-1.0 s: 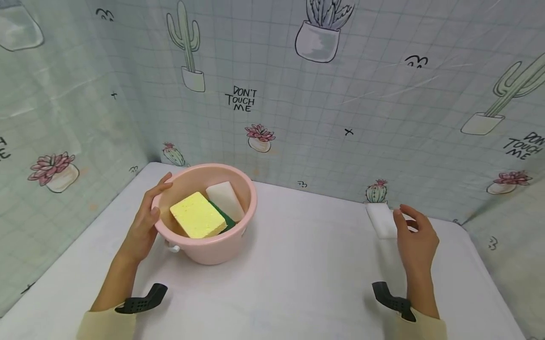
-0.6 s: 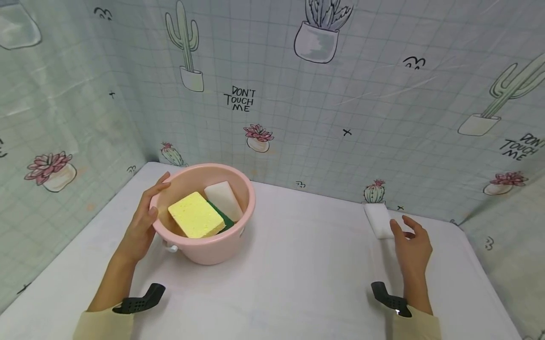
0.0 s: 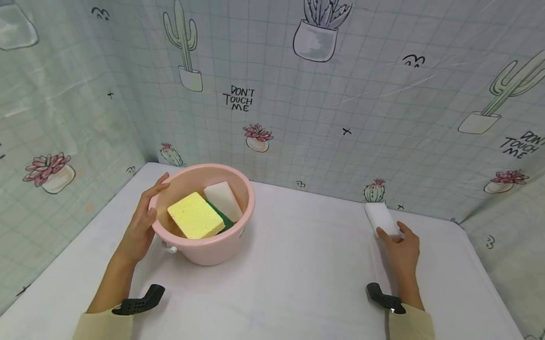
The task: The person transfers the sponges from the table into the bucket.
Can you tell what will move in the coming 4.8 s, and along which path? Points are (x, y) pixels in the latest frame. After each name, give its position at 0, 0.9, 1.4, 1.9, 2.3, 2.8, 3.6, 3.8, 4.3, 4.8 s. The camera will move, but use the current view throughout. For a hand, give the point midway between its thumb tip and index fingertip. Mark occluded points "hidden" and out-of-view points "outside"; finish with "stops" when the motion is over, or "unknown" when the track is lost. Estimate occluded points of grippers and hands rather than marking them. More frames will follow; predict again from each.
white rectangular sponge: (381, 219) (381, 219) (377, 209) (361, 198) (354, 192) (317, 191) (241, 189) (225, 191) (201, 199) (191, 205)
right hand: (391, 227) (390, 231) (387, 221) (370, 210) (363, 207) (327, 206) (252, 200) (236, 202) (209, 208) (199, 212)

